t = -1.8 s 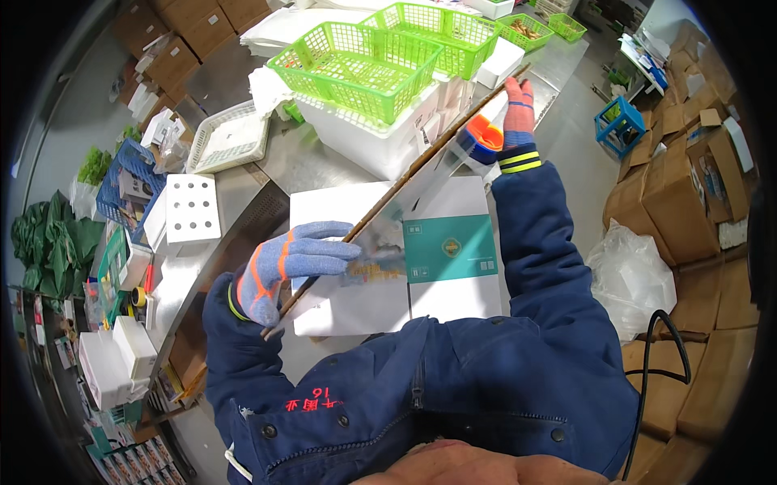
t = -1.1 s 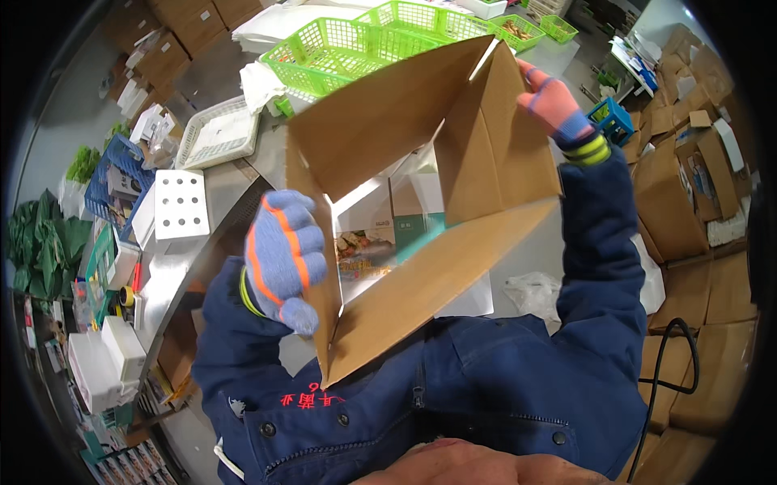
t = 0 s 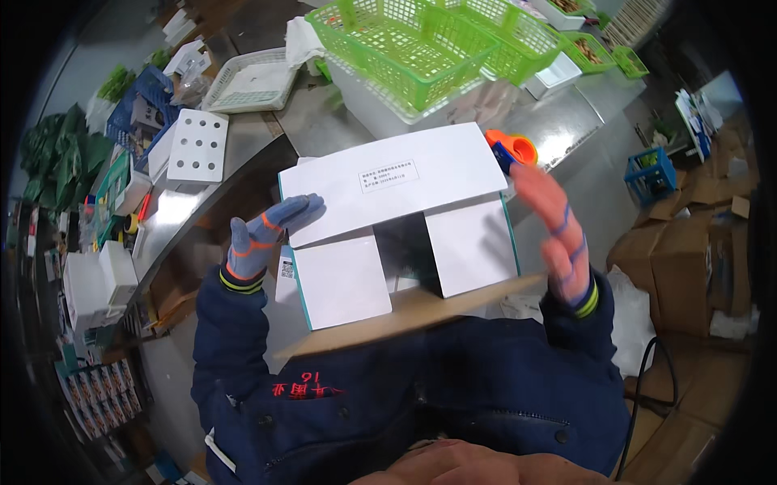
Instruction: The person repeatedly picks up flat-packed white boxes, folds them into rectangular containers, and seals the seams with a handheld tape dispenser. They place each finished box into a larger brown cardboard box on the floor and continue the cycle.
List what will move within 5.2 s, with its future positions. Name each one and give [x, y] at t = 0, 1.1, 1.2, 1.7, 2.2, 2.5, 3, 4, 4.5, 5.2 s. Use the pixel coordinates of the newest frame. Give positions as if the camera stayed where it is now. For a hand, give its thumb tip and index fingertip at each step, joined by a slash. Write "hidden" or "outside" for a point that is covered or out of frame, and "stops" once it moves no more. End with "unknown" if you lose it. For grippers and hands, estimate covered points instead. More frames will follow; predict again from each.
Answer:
white printed cardboard box: [398, 230] [419, 213] [420, 210] [391, 246] [393, 223] [394, 218] [390, 217] [398, 236] [398, 236] [399, 244]
orange and blue tape dispenser: [512, 150] [508, 153] [520, 146] [350, 144] [372, 174] [367, 172] [330, 219] [332, 224] [436, 205] [444, 208]
left hand: [235, 224]/[311, 207] [398, 234]/[393, 178] [393, 226]/[386, 173] [345, 180]/[360, 160] [342, 191]/[369, 159] [321, 189]/[346, 144] [291, 211]/[310, 193] [303, 209]/[307, 209] [406, 202]/[389, 203] [426, 206]/[405, 206]
right hand: [534, 250]/[511, 196] [509, 163]/[518, 155] [525, 153]/[526, 148] [383, 210]/[385, 179] [478, 199]/[499, 172] [486, 197]/[504, 170] [481, 201]/[496, 171] [390, 211]/[389, 224] [526, 179]/[530, 194] [472, 196]/[477, 179]

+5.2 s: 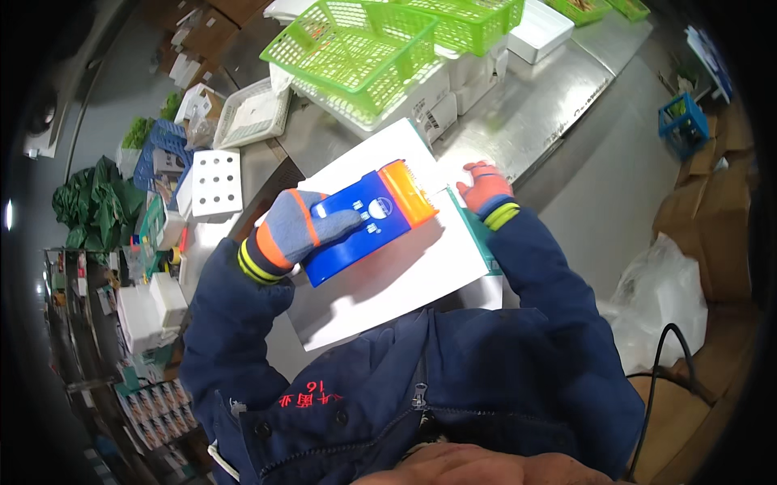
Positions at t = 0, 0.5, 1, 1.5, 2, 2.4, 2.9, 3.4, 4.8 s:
white printed cardboard box: [382, 249] [349, 270] [308, 257] [328, 255] [339, 223] [335, 253] [260, 334] [318, 459] [432, 473]
orange and blue tape dispenser: [367, 221] [382, 214] [274, 284] [299, 269] [324, 276] [305, 230] [214, 428] outside outside
left hand: [357, 220]/[350, 220] [307, 240]/[313, 235] [236, 296]/[251, 285] [261, 279]/[267, 276] [302, 285]/[290, 281] [275, 255]/[267, 254] [220, 426]/[207, 424] outside outside
right hand: [460, 187]/[466, 168] [441, 211]/[418, 153] [438, 216]/[419, 148] [292, 293]/[280, 275] [287, 282]/[302, 267] [388, 116]/[390, 96] [278, 276]/[244, 236] [273, 439]/[267, 437] [408, 445]/[403, 442]

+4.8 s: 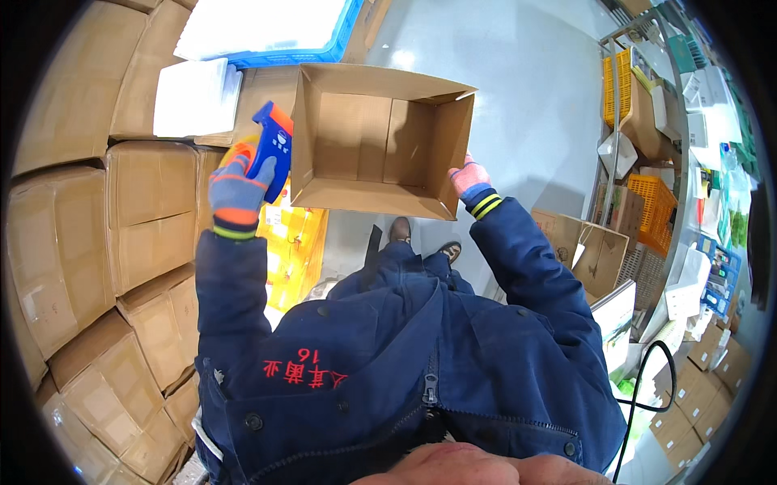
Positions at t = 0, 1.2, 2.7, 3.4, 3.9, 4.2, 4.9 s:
white printed cardboard box: [613, 321] [613, 321] [561, 346] [602, 420] [593, 426] [596, 435] [594, 416]
orange and blue tape dispenser: [265, 152] [458, 135] [532, 434] stops
left hand: [280, 160]/[260, 158] [462, 163]/[462, 156] [634, 315]/[634, 306] [669, 390]/[646, 398] [654, 410]/[633, 405] [624, 424]/[636, 412] [645, 410]/[641, 417]
right hand: [451, 167]/[453, 159] [535, 284]/[538, 262] [503, 402]/[499, 402] outside [550, 477]/[547, 478] [549, 482]/[555, 483] [581, 421]/[600, 410]

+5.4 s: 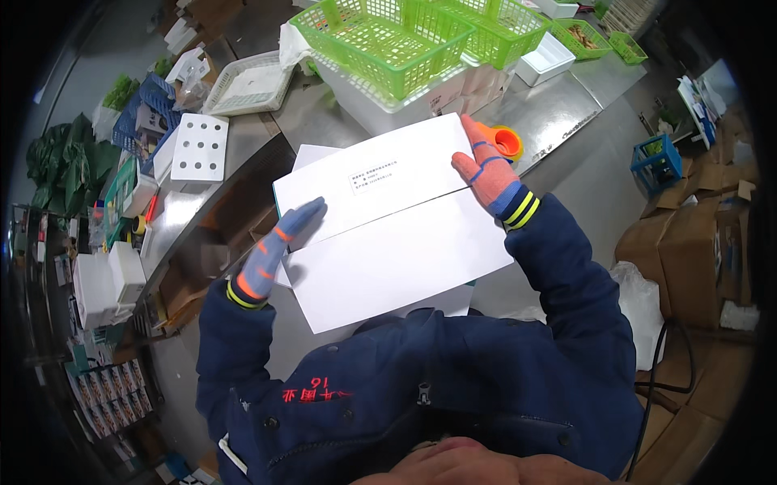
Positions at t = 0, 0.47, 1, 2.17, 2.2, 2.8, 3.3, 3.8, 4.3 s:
white printed cardboard box: [388, 221] [385, 223] [387, 222] [387, 221] [387, 221] [386, 232] [386, 232] [386, 232] [396, 239]
orange and blue tape dispenser: [500, 143] [500, 143] [505, 128] [307, 179] [302, 183] [303, 226] [326, 219] [424, 197] [417, 193]
left hand: [290, 249]/[320, 208] [371, 254]/[367, 193] [356, 228]/[350, 180] [277, 201]/[300, 168] [275, 205]/[298, 176] [279, 221]/[294, 219] [313, 214]/[322, 213] [423, 194]/[408, 197] [418, 184]/[402, 192]
right hand: [458, 161]/[469, 121] [509, 135]/[510, 116] [510, 142]/[509, 138] [471, 183]/[483, 166] [471, 184]/[483, 167] [401, 201]/[396, 214] [406, 187]/[413, 208] [492, 183]/[497, 194] [455, 188]/[460, 177]

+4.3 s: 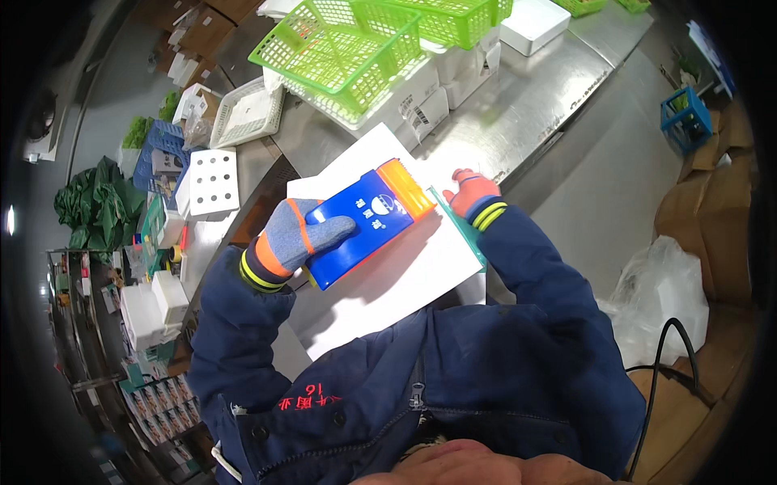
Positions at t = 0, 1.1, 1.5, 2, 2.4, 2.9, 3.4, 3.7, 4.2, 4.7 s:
white printed cardboard box: [382, 255] [307, 277] [292, 284] [323, 266] [237, 366] [304, 420] [334, 389] [356, 417] [367, 410] [399, 436]
orange and blue tape dispenser: [367, 223] [288, 314] [274, 306] [270, 304] [291, 395] [316, 461] [335, 476] outside outside outside
left hand: [351, 222]/[350, 225] [265, 321]/[274, 320] [268, 300]/[261, 305] [298, 278]/[298, 277] [226, 424]/[223, 415] [323, 456]/[324, 458] [334, 477]/[339, 480] outside outside outside
right hand: [445, 191]/[452, 177] [423, 218]/[410, 153] [393, 200]/[388, 159] [400, 183]/[387, 136] [288, 281]/[234, 244] [251, 377]/[274, 382] [327, 342]/[323, 346] [346, 387]/[342, 385] [350, 385]/[348, 383] [385, 414]/[380, 410]

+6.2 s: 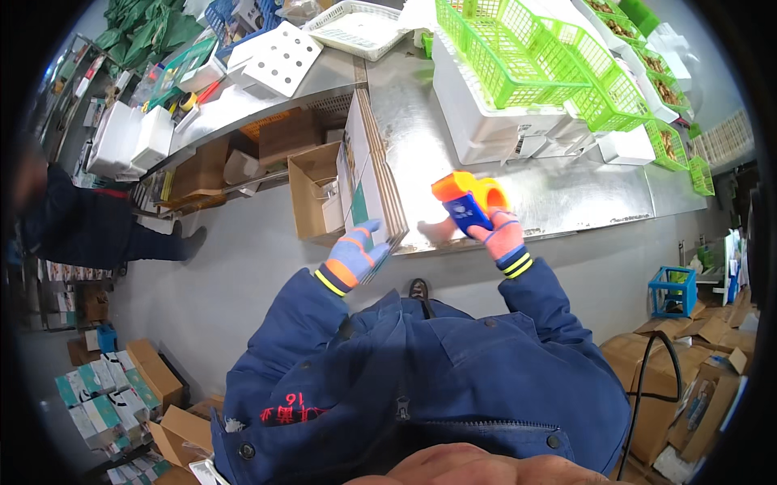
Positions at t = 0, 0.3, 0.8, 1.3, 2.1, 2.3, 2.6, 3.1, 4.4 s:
orange and blue tape dispenser: [469, 202] [523, 196] [523, 182] [523, 182] [523, 182] [523, 182] [523, 182] [523, 182] hidden
stack of flat printed boxes: [370, 176] [374, 185] [383, 188] [389, 197] [394, 188] [392, 202] [415, 224] [409, 216] [392, 237]
white printed cardboard box: hidden hidden hidden hidden [392, 182] [393, 195] [416, 221] [409, 214] [433, 133]
left hand: [386, 249]/[379, 222] [349, 236]/[344, 242] [349, 241]/[348, 251] [352, 233]/[363, 250] [327, 214]/[355, 220] [346, 239]/[374, 250] [385, 271]/[398, 292] [326, 159]/[320, 149] [273, 120]/[281, 107]
right hand: [474, 230]/[482, 218] [514, 214]/[527, 203] [390, 201]/[409, 195] [392, 202]/[413, 182] [485, 206]/[496, 190] [493, 210]/[507, 192] [510, 241]/[529, 225] [511, 256]/[526, 251] [666, 252]/[658, 244]

